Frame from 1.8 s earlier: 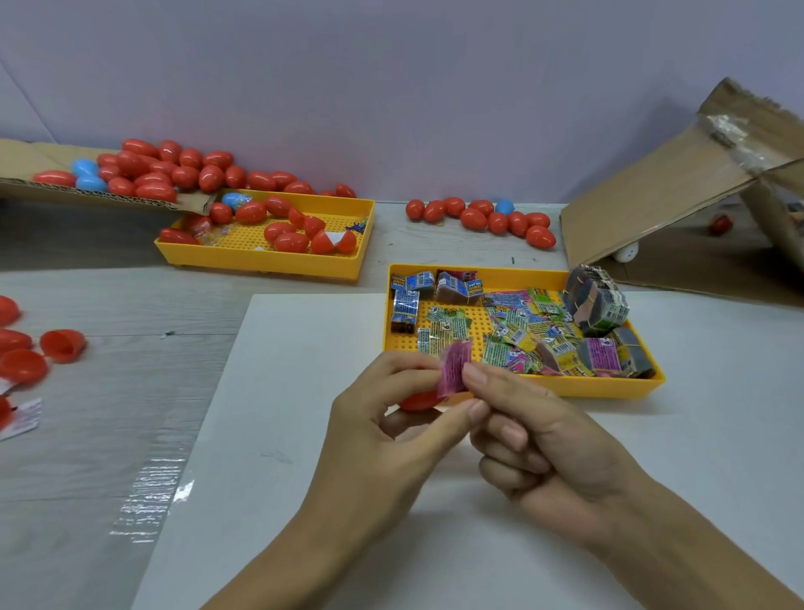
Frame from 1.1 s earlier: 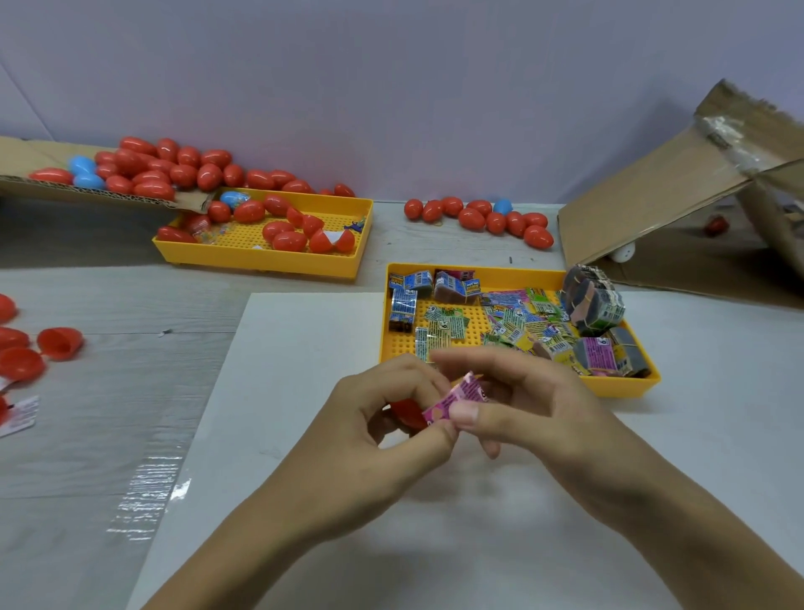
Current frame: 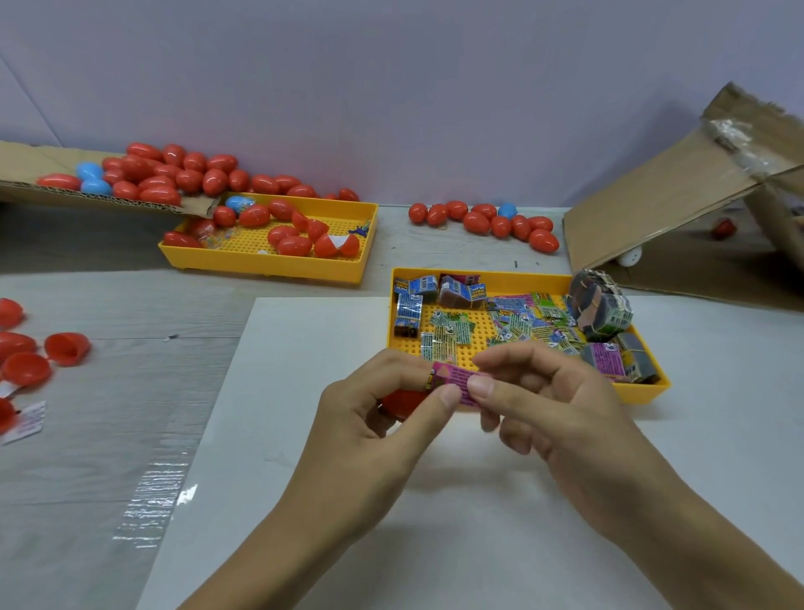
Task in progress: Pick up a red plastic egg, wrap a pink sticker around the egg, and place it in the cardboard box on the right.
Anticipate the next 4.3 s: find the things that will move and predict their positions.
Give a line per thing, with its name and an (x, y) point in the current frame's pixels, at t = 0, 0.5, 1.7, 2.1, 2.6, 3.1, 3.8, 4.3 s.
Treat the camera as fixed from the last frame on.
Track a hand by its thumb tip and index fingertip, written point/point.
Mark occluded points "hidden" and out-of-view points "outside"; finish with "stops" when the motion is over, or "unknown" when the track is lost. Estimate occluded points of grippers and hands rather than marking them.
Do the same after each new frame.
red plastic egg: (404, 402) (402, 401) (417, 407) (417, 388) (434, 387) stops
pink sticker sleeve: (456, 382) (454, 382) (461, 407) (486, 365) (481, 380) (469, 381) stops
left hand: (462, 396)/(466, 396) (463, 401)/(452, 396) (473, 416)/(468, 415) (439, 407)/(465, 338) (458, 404)/(461, 359) (460, 406)/(457, 360) (455, 397)/(451, 332) (451, 401)/(445, 348)
right hand: (460, 402)/(469, 365) (467, 393)/(471, 365) (465, 416)/(466, 417) (493, 373)/(480, 365) (487, 380)/(474, 385) (486, 394)/(460, 389) (505, 362)/(467, 382) (506, 383)/(484, 409)

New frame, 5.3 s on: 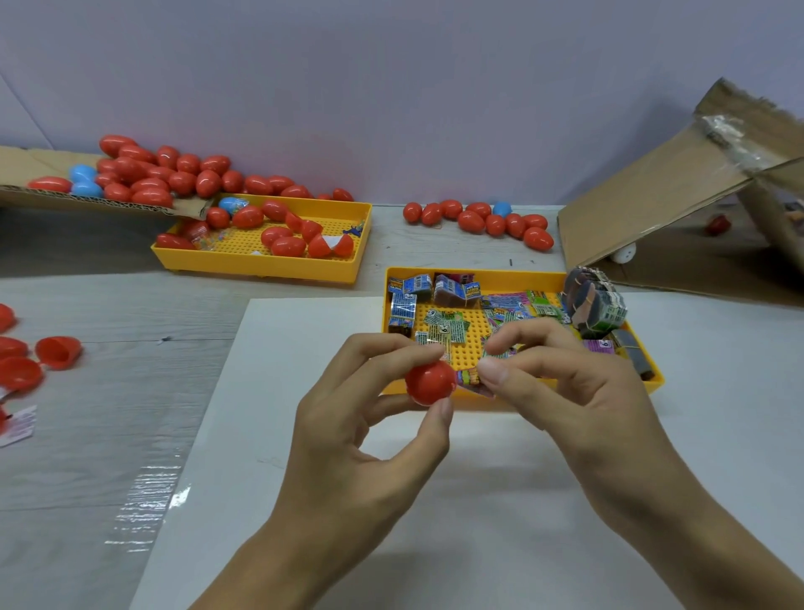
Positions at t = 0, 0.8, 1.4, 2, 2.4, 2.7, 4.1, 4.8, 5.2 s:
red plastic egg: (431, 381) (431, 390) (423, 384) (429, 390) (425, 382) (443, 387) (462, 402) (425, 375) (440, 392)
left hand: (449, 401)/(451, 345) (459, 405)/(450, 349) (452, 403)/(440, 345) (453, 403)/(445, 345) (445, 398)/(431, 334) (460, 411)/(442, 352) (474, 425)/(451, 361) (443, 397)/(420, 343) (464, 413)/(445, 352)
right hand: (480, 374)/(475, 394) (478, 382)/(464, 401) (478, 386)/(462, 398) (459, 394)/(456, 398) (478, 355)/(444, 388) (476, 366)/(463, 383) (478, 395)/(466, 378) (495, 380)/(470, 385) (486, 385)/(473, 388)

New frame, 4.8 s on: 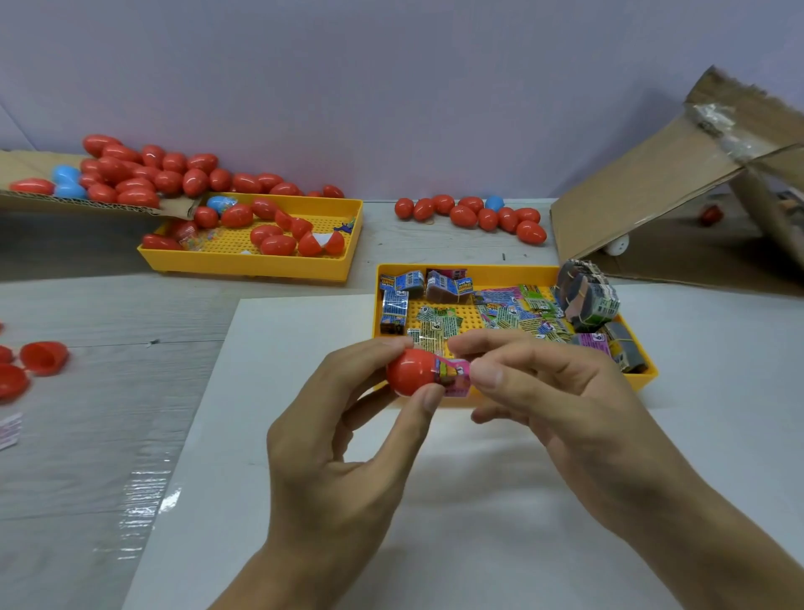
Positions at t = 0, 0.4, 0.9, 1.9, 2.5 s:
red plastic egg: (415, 374) (429, 390) (428, 385) (434, 398) (448, 401)
pink sticker sleeve: (452, 375) (462, 383) (462, 380) (469, 395) (470, 402)
left hand: (432, 396)/(409, 341) (454, 411)/(434, 350) (448, 411)/(436, 350) (450, 414)/(435, 353) (458, 415)/(445, 356)
right hand: (484, 377)/(460, 383) (476, 383)/(463, 386) (468, 388)/(451, 398) (454, 393)/(487, 373) (466, 381)/(440, 389)

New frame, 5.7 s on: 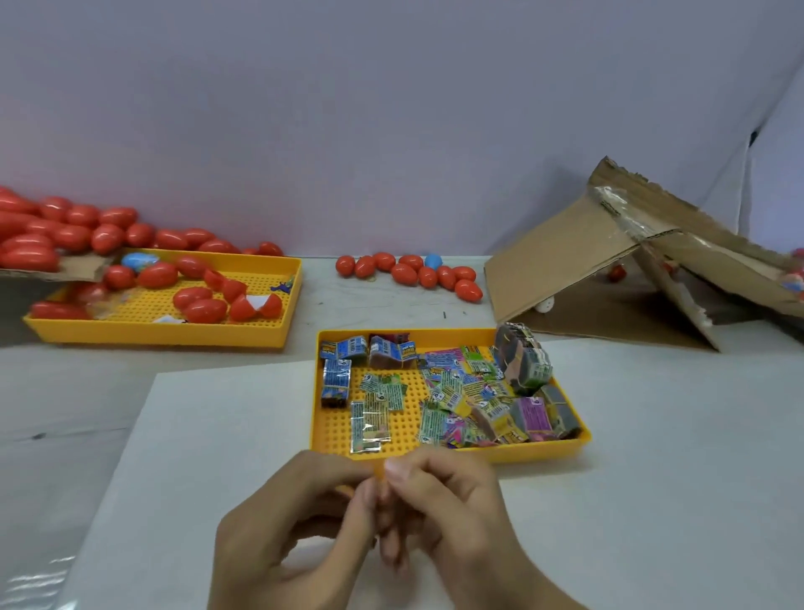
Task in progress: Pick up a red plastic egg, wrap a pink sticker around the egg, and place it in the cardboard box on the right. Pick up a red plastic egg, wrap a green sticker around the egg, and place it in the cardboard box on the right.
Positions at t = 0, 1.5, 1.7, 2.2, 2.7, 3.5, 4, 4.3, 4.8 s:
red plastic egg: (345, 265) (407, 445) (393, 470) (400, 450) (397, 454) (394, 462) (398, 464) (394, 468) (343, 432)
left hand: (369, 464)/(382, 514) (406, 474)/(403, 426) (391, 498)/(394, 434) (392, 481)/(385, 430) (408, 492)/(388, 414) (387, 484)/(387, 439) (398, 494)/(387, 427) (398, 493)/(387, 428) (347, 448)/(330, 405)
right hand: (385, 472)/(381, 509) (459, 394)/(401, 471) (428, 420)/(408, 499) (433, 438)/(407, 475) (429, 454)/(414, 489) (424, 468)/(409, 417) (422, 468)/(410, 427) (438, 460)/(416, 416) (405, 455)/(421, 436)

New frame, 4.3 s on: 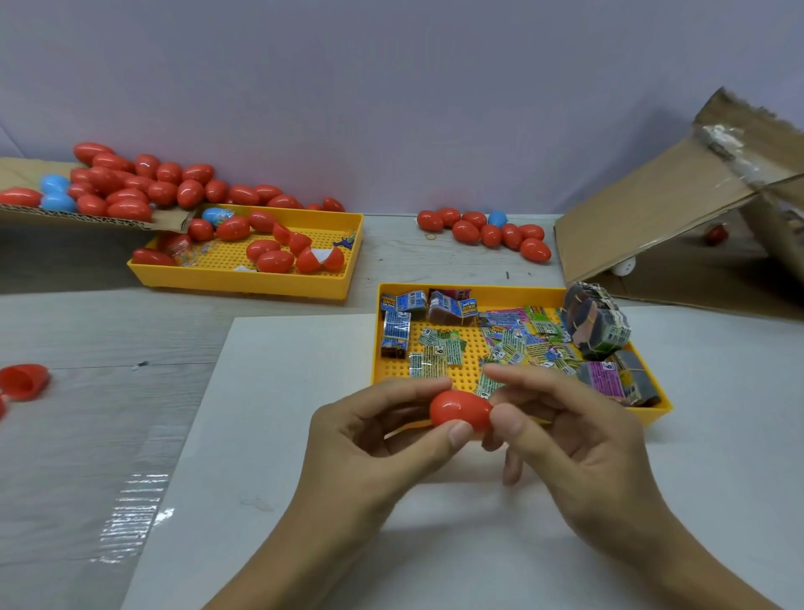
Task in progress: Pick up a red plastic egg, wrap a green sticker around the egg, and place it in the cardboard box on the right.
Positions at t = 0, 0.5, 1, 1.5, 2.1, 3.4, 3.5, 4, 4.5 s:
red plastic egg: (461, 411) (410, 374) (422, 395) (432, 414) (434, 422) (429, 441) (429, 449) (434, 446) (440, 424)
green sticker sleeve: (491, 382) (489, 384) (510, 382) (485, 416) (467, 416) (493, 445) (490, 446) (492, 445) (484, 439)
left hand: (464, 435)/(453, 374) (414, 388)/(397, 348) (431, 405)/(422, 362) (457, 419)/(465, 395) (450, 421)/(456, 423) (480, 451)/(470, 448) (481, 453)/(471, 458) (472, 452)/(476, 442) (460, 448)/(457, 402)
right hand: (508, 407)/(484, 364) (468, 405)/(483, 391) (496, 394)/(504, 382) (489, 425)/(492, 454) (507, 429)/(494, 439) (490, 448)/(499, 445) (482, 441)/(492, 434) (491, 425)/(481, 406) (494, 428)/(481, 409)

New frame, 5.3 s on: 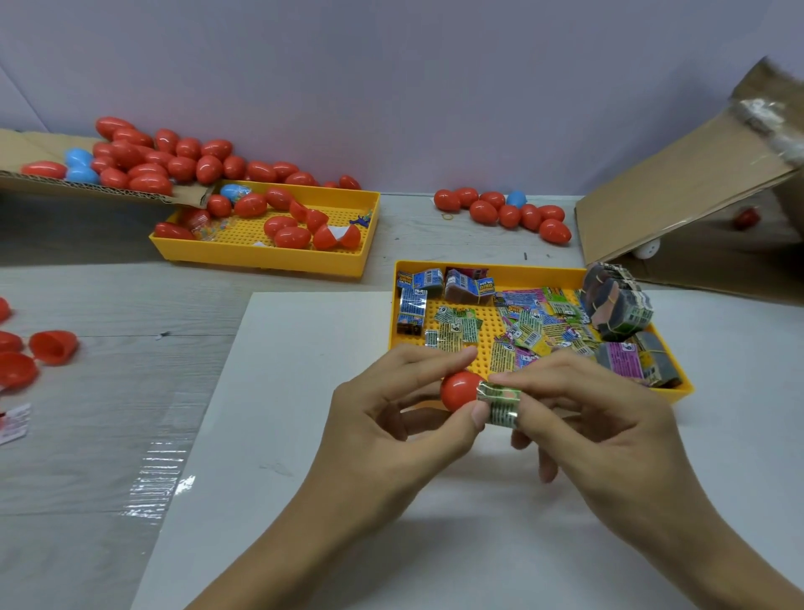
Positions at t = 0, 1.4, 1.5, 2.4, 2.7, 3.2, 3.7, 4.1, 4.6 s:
red plastic egg: (464, 392) (493, 404) (493, 407) (502, 417) (502, 417) (499, 403) (485, 395) (479, 388) (487, 390)
green sticker sleeve: (499, 404) (518, 409) (517, 413) (518, 425) (519, 425) (513, 413) (492, 394) (482, 388) (492, 389)
left hand: (478, 408)/(480, 346) (496, 423)/(481, 372) (505, 431)/(485, 370) (494, 430)/(491, 368) (497, 430)/(491, 367) (488, 407)/(486, 364) (490, 420)/(477, 374) (473, 410)/(470, 357) (483, 409)/(472, 359)
right hand: (507, 401)/(491, 381) (513, 394)/(469, 407) (514, 396)/(470, 408) (513, 398)/(474, 407) (508, 390)/(471, 401) (505, 420)/(516, 389) (482, 435)/(501, 358) (488, 413)/(492, 372) (489, 430)/(493, 357)

